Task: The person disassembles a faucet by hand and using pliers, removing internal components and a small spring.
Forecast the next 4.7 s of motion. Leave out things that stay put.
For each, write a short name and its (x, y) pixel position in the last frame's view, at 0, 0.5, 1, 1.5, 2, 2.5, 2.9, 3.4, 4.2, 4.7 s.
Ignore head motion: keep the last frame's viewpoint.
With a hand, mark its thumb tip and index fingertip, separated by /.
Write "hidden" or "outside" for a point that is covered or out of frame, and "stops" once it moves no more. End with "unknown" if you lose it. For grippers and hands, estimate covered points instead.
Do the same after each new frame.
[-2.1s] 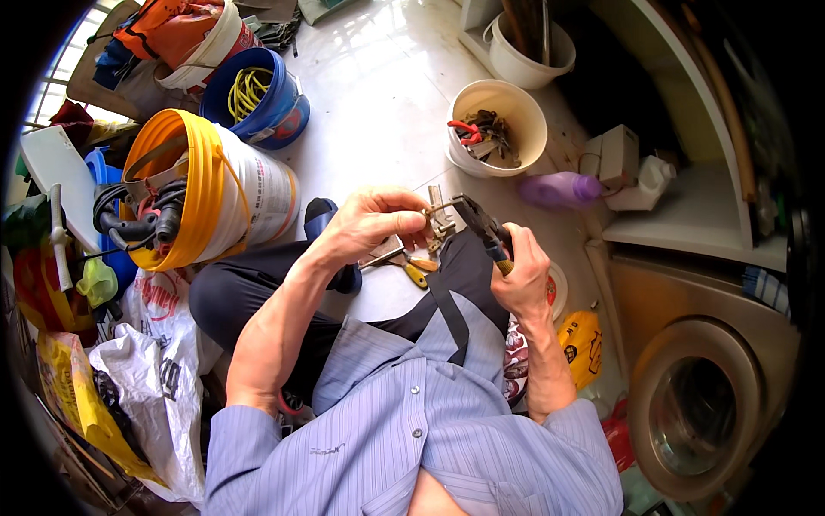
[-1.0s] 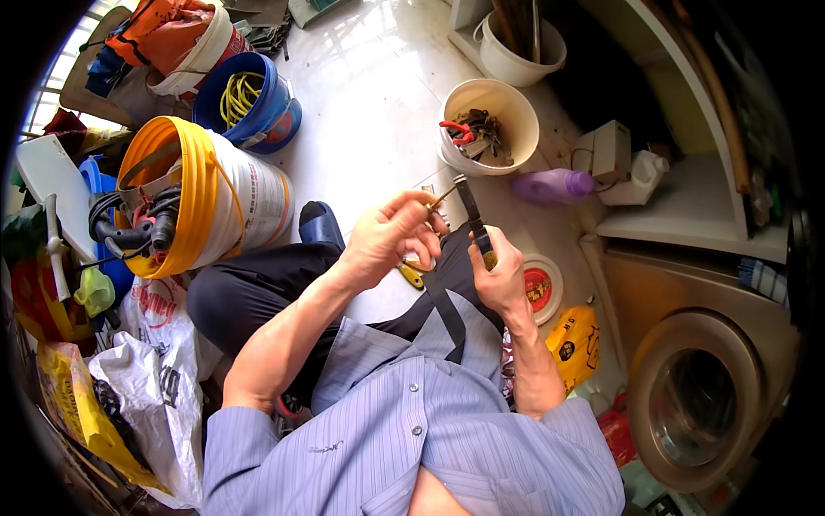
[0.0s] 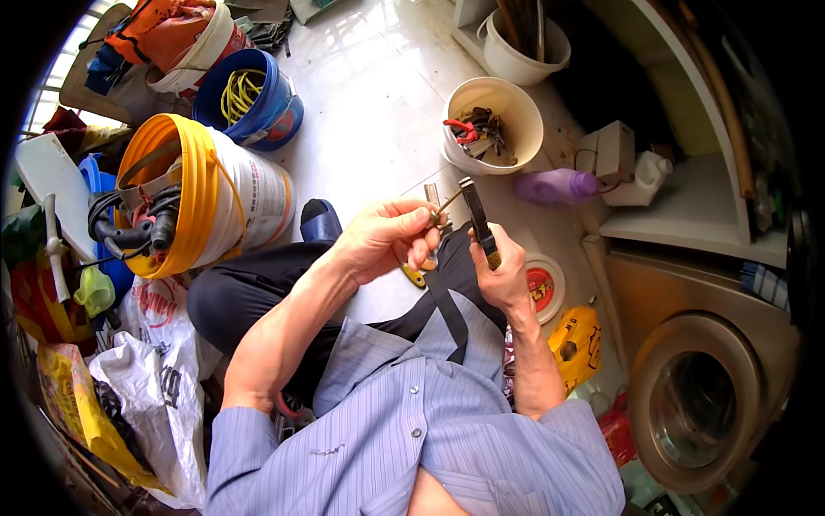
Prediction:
black pliers with yellow-trimmed handles: (481, 224) (473, 220) (463, 221) (462, 222) (465, 222) (473, 217) (475, 221) (465, 239) (452, 225) (450, 228)
thin brass valve stem: (450, 200) (442, 196) (433, 194) (430, 196) (434, 197) (443, 190) (449, 196) (439, 218) (426, 200) (417, 201)
small metal valve nut: (432, 218) (423, 214) (420, 214) (418, 215) (416, 215) (413, 216) hidden hidden hidden hidden
left hand: (424, 211)/(440, 214) (414, 197)/(432, 195) (410, 196)/(429, 194) (402, 197)/(417, 196) (408, 200)/(426, 201) (403, 198)/(417, 203) (375, 222)/(375, 218) (378, 232)/(375, 229) (420, 196)/(432, 207) (421, 206)/(422, 201)
right hand: (477, 242)/(480, 227) (467, 243)/(467, 229) (464, 244)/(465, 229) (464, 242)/(463, 229) (466, 243)/(466, 228) (463, 244)/(464, 228) (469, 247)/(470, 235) (465, 262)/(468, 247) (457, 249)/(463, 241) (455, 250)/(458, 245)

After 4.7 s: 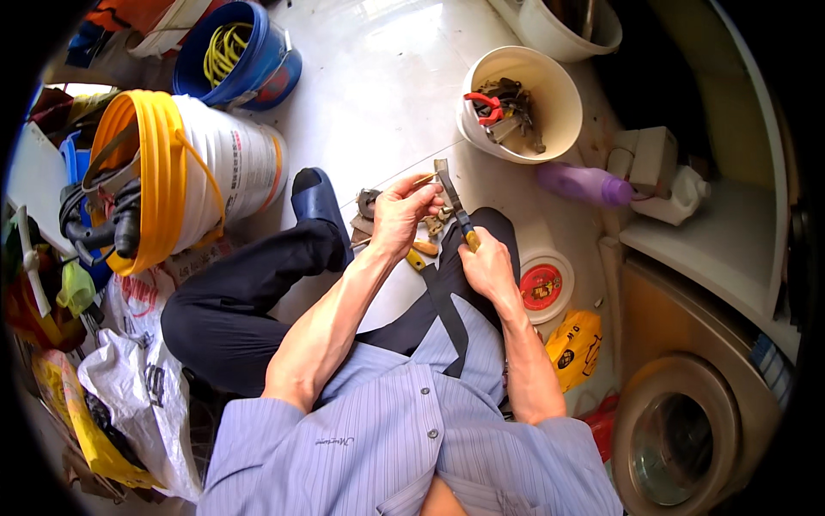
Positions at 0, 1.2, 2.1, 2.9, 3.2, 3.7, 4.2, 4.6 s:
black pliers with yellow-trimmed handles: (460, 214) (415, 201) (391, 200) (502, 194) (508, 181) (500, 184) (509, 197) (509, 197)
thin brass valve stem: (424, 179) hidden hidden (408, 182) (424, 210) (434, 235) (466, 258) (441, 191)
left hand: (428, 187)/(431, 180) (400, 236)/(399, 238) (362, 205)/(353, 197) (408, 187)/(418, 175) (408, 203)/(432, 207) (421, 219)/(440, 225) (465, 269)/(476, 255) (349, 222)/(337, 171)
right hand: (463, 242)/(467, 235) (426, 222)/(436, 217) (419, 213)/(423, 203) (509, 219)/(520, 212) (508, 207)/(523, 191) (500, 200)/(501, 187) (470, 265)/(464, 249) (446, 191)/(444, 187)

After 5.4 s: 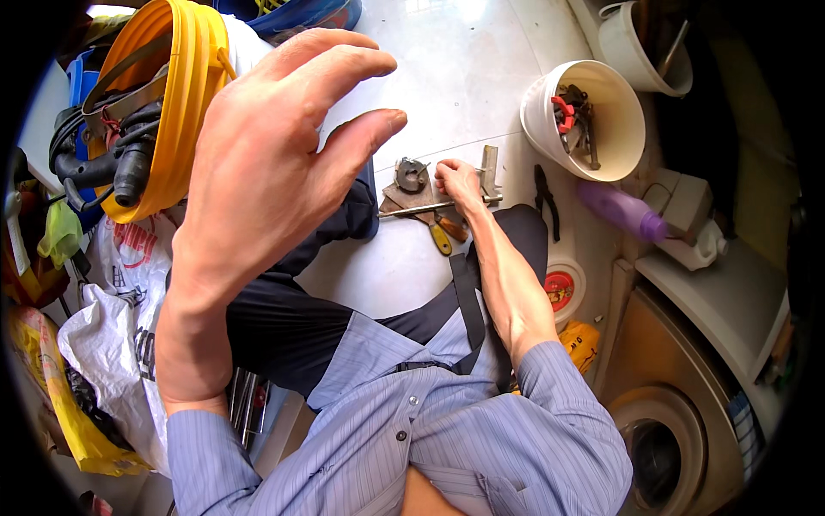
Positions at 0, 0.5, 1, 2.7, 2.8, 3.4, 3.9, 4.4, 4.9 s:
thin brass valve stem: (454, 169) (432, 161) (534, 217) hidden hidden hidden hidden hidden hidden
metal faucet body with lever and long spout: (485, 192) (485, 192) (485, 192) (485, 192) (485, 192) (485, 192) (485, 192) (475, 199) (496, 206)
left hand: (384, 119)/(393, 65) (392, 144)/(387, 106) (540, 226)/(542, 213) (614, 284)/(622, 271) (612, 283)/(622, 271) (596, 307)/(610, 297) (577, 145)/(583, 113) (515, 159)/(525, 118) (441, 199)/(441, 163)
right hand: (437, 167)/(436, 167) (443, 153)/(440, 154) (542, 228)/(542, 215) unknown

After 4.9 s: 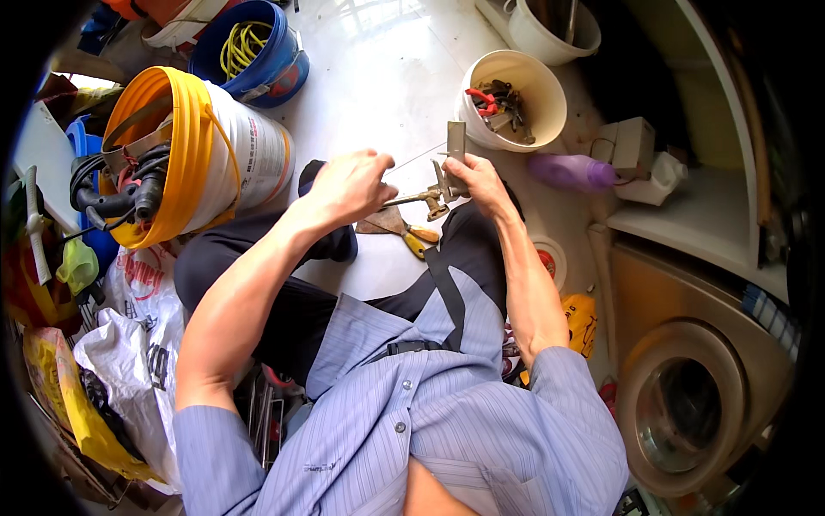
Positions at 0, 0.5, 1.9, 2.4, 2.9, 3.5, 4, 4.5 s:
metal faucet body with lever and long spout: (441, 191) (449, 219) (429, 204) (432, 204) (440, 184) (440, 185) (418, 134) (393, 170)
left hand: (391, 193)/(386, 167) (439, 243)/(450, 231) (424, 211)/(431, 200) (421, 211)/(426, 199) (426, 207)/(429, 194) (437, 202)/(443, 193) (414, 163)/(414, 161) (370, 156)/(359, 139)
right hand: (447, 160)/(445, 171) (482, 181)/(451, 187) (434, 230)/(442, 203) (430, 233)/(440, 206) (435, 217)/(451, 186) (441, 221)/(453, 190) (441, 206)/(433, 208) (431, 204)/(441, 205)

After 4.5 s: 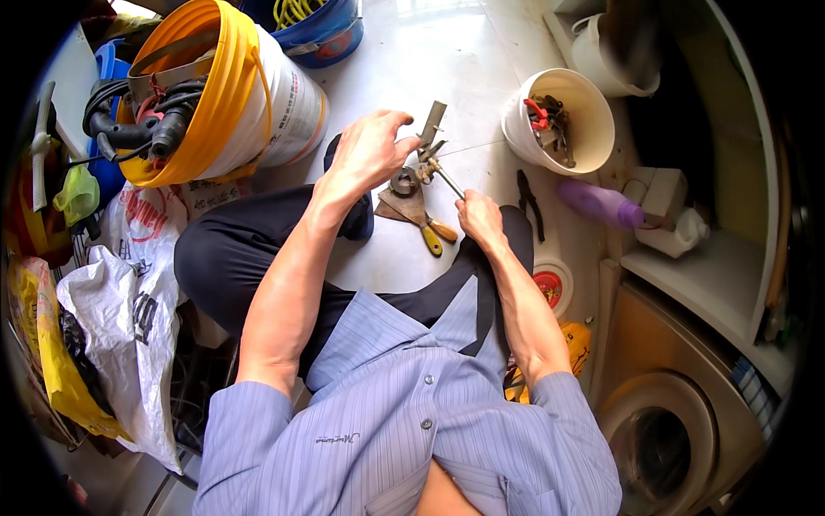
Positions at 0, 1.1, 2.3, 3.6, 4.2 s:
metal faucet body with lever and long spout: (431, 160) (429, 162) (438, 181) (413, 176) (420, 174)
left hand: (415, 140)/(406, 120) (421, 133)/(413, 112) (424, 131)/(416, 111) (418, 126)/(410, 106) (419, 124)/(408, 105)
right hand: (459, 202)/(467, 205) (453, 202)/(460, 205) (483, 215)/(489, 214) (453, 206)/(458, 209) (454, 221)/(454, 232)

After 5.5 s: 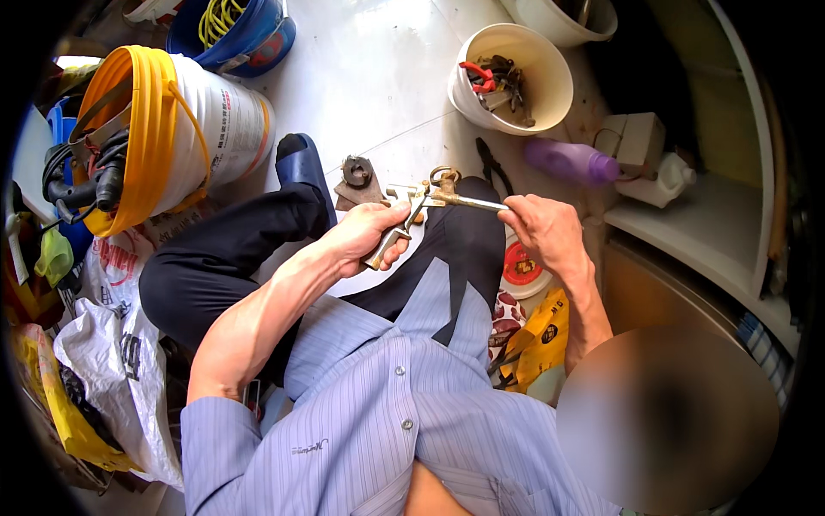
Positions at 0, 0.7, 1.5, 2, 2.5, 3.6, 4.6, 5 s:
metal faucet body with lever and long spout: (434, 196) (440, 188) (426, 185) (371, 193) (363, 192) (366, 193) (377, 163) (375, 155)
left hand: (406, 201)/(416, 225) (410, 199)/(410, 219) (420, 213)/(414, 218) (379, 225)/(371, 224) (374, 223)/(367, 225) (372, 223)/(367, 222) (357, 188)/(351, 186) (334, 174)/(324, 169)
right hand: (502, 214)/(516, 213) (506, 212)/(517, 206) (493, 199)/(499, 191) (414, 173)/(417, 169) (395, 166)/(396, 162) (407, 173)/(409, 167) (425, 171)/(434, 172) (419, 167)/(426, 167)

